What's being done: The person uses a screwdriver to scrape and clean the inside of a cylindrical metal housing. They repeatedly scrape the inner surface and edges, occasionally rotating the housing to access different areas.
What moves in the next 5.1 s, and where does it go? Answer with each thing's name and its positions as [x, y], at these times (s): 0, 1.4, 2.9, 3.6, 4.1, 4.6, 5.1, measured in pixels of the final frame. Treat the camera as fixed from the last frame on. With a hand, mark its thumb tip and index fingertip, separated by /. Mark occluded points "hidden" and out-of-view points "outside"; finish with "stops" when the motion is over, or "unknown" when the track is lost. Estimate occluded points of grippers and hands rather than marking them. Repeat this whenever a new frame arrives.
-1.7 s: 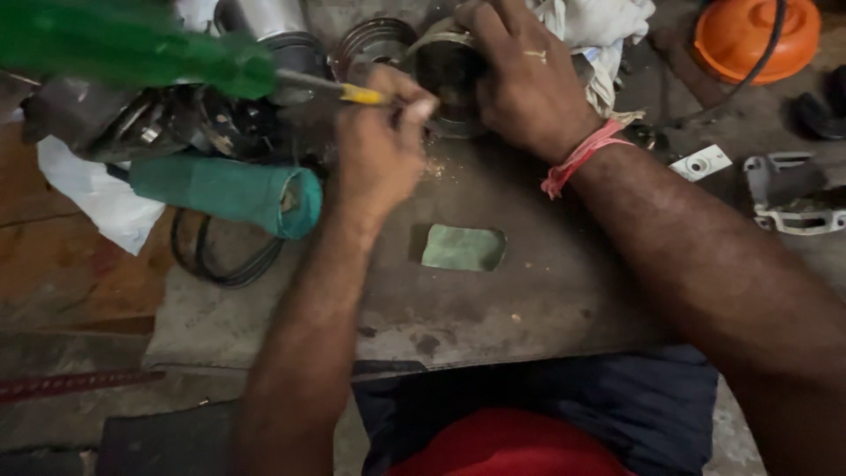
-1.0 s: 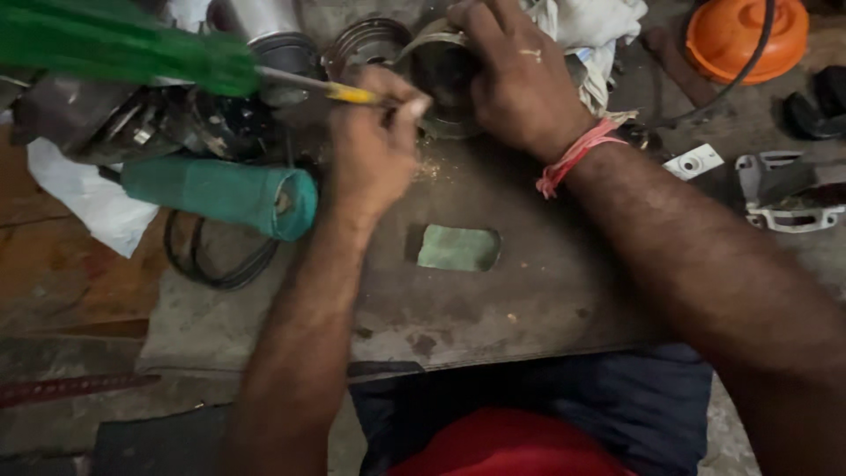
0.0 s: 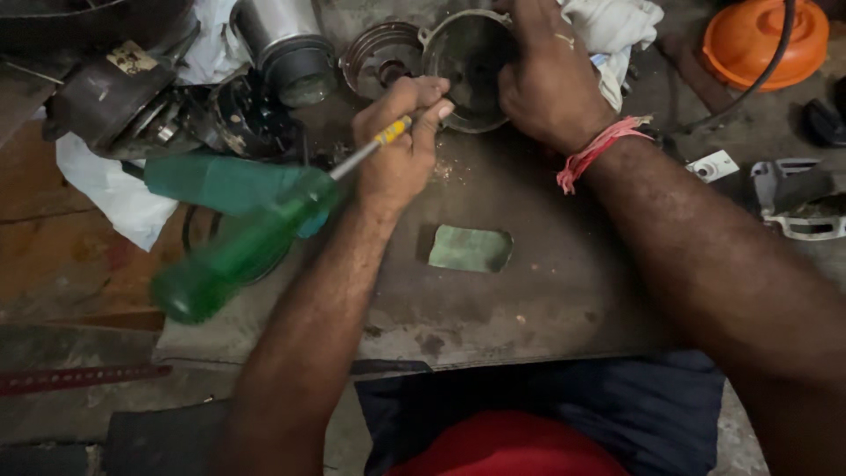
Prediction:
green-handled screwdriver: [329, 178] [355, 144] [305, 88] [354, 105] [293, 64] [268, 79] [311, 99]
left hand: [446, 99]/[433, 94] [445, 105]/[435, 99] [439, 90]/[427, 95] [458, 93]/[434, 97] [446, 85]/[423, 92] [431, 74]/[411, 85] [440, 92]/[423, 98]

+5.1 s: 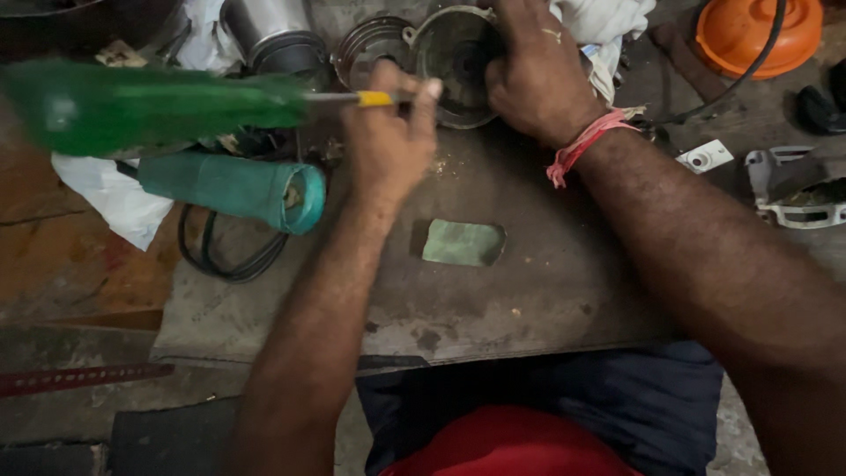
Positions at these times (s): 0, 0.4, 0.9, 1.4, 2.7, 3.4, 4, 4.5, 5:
green-handled screwdriver: [304, 98] [299, 93] [247, 80] [203, 87] [352, 123] [357, 144] [272, 137] [279, 152] [338, 175]
left hand: [433, 89]/[416, 95] [437, 90]/[413, 94] [431, 88]/[414, 98] [407, 76]/[393, 92] [451, 98]/[429, 100] [440, 94]/[422, 92] [433, 88]/[416, 87] [428, 88]/[417, 82] [432, 96]/[415, 92]

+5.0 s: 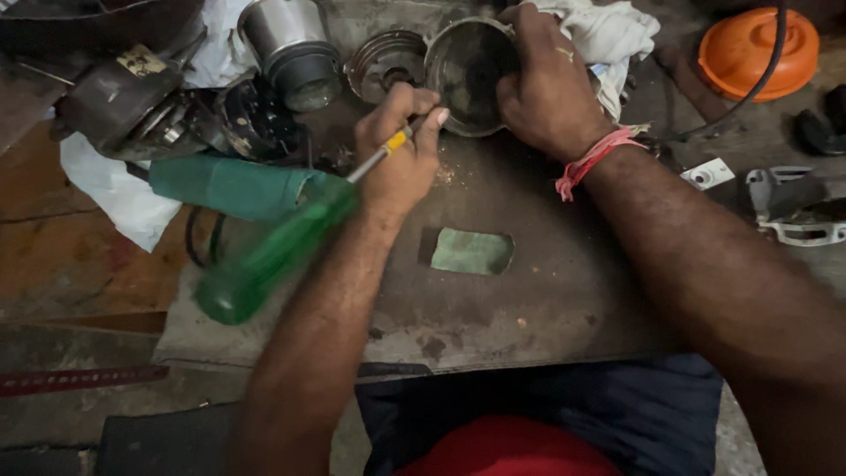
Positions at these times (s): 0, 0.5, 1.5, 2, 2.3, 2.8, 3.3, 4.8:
green-handled screwdriver: [349, 182] [331, 176] [318, 167] [318, 153] [281, 142] [157, 224] [221, 229] [355, 218]
cylindrical metal housing: [475, 77] [476, 78] [475, 80] [476, 78] [467, 75] [472, 60] [464, 73] [475, 82]
left hand: [442, 109]/[426, 104] [452, 114]/[430, 115] [441, 107]/[428, 102] [444, 104]/[429, 105] [434, 104]/[421, 105] [334, 86]/[328, 91] [349, 86]/[348, 93] [441, 131]/[429, 124]
right hand: [514, 78]/[511, 18] [513, 78]/[508, 17] [514, 78]/[512, 19] [512, 78]/[511, 10] [503, 78]/[503, 12] [480, 84]/[460, 43] [481, 95]/[448, 66] [512, 66]/[493, 25]

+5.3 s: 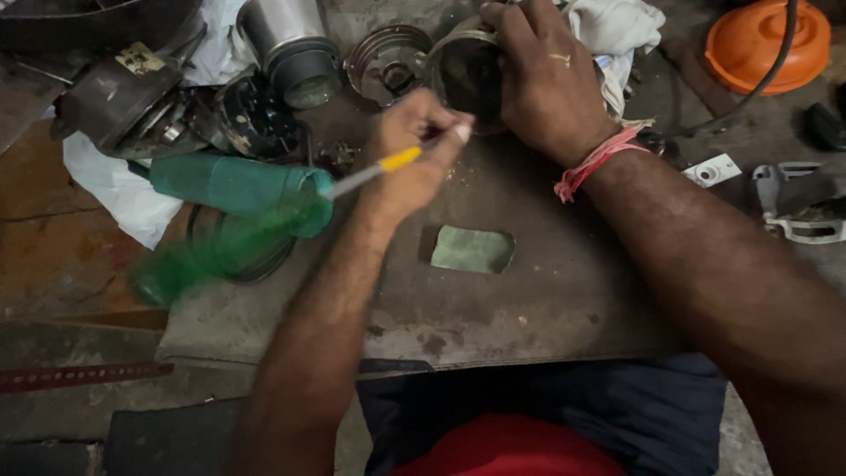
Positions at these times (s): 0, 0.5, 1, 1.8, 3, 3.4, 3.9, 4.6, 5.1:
green-handled screwdriver: [326, 194] [326, 192] [367, 216] [304, 177] [316, 190] [318, 193] [306, 195] [355, 206] [330, 204]
left hand: [462, 122]/[447, 124] [438, 96]/[428, 102] [458, 117]/[446, 123] [450, 113]/[431, 121] [439, 106]/[429, 114] [440, 107]/[429, 115] [432, 107]/[421, 113] [454, 119]/[443, 120] [436, 100]/[426, 109]

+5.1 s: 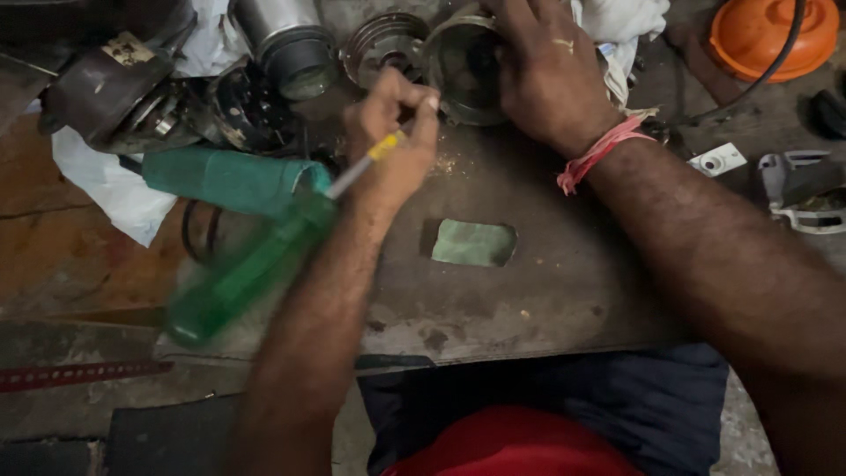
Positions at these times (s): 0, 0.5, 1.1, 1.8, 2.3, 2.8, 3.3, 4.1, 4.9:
green-handled screwdriver: [329, 197] [324, 174] [393, 220] [236, 242] [291, 278] [286, 297] [281, 281] [296, 224] [319, 191]
cylindrical metal housing: [473, 66] [478, 63] [481, 62] [481, 63] [469, 42] [487, 48] [474, 78] [485, 69] [479, 69]
left hand: [437, 90]/[427, 99] [451, 105]/[435, 109] [466, 124]/[458, 117] [382, 84]/[370, 79] [350, 75]/[333, 73] [360, 83]/[350, 70] [382, 90]/[373, 79] [439, 119]/[433, 112] [451, 99]/[438, 111]
right hand: [515, 59]/[498, 3] [511, 57]/[499, 3] [509, 53]/[499, 6] [514, 58]/outside [489, 71]/[456, 29] [546, 49]/outside [481, 52]/[506, 21] [523, 9]/outside [508, 33]/[502, 7]

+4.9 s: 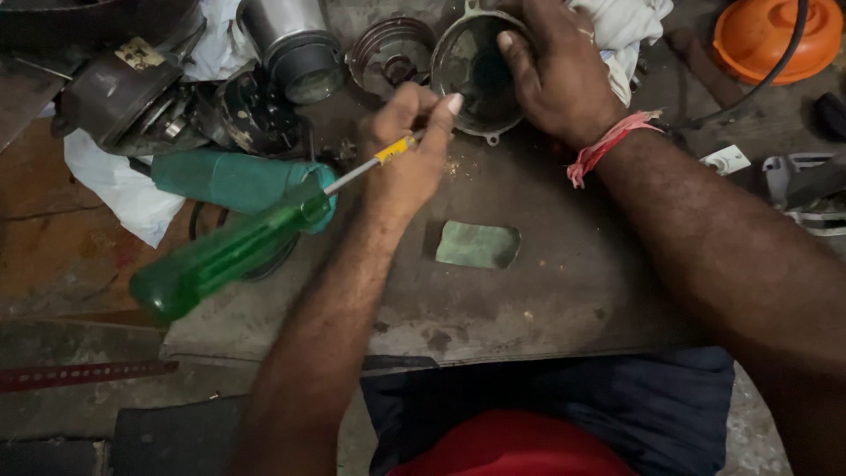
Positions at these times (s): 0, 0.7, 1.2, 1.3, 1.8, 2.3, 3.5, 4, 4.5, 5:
green-handled screwdriver: [325, 193] [371, 231] [340, 204] [366, 228] [338, 203] [383, 222] [327, 206] [376, 242] [330, 225] [336, 202]
left hand: [455, 102]/[443, 114] [473, 111]/[461, 116] [459, 92]/[448, 106] [474, 107]/[465, 106] [454, 96]/[443, 103] [468, 113]/[450, 121] [447, 98]/[440, 107] [455, 111]/[441, 114] [439, 100]/[433, 119] [457, 115]/[446, 123]
right hand: [511, 38]/[505, 13] [508, 37]/[506, 10] [515, 35]/[517, 1] [512, 35]/[515, 4] [511, 38]/[512, 3] [509, 38]/[514, 8] [503, 44]/[513, 15] [508, 63]/[493, 37] stops

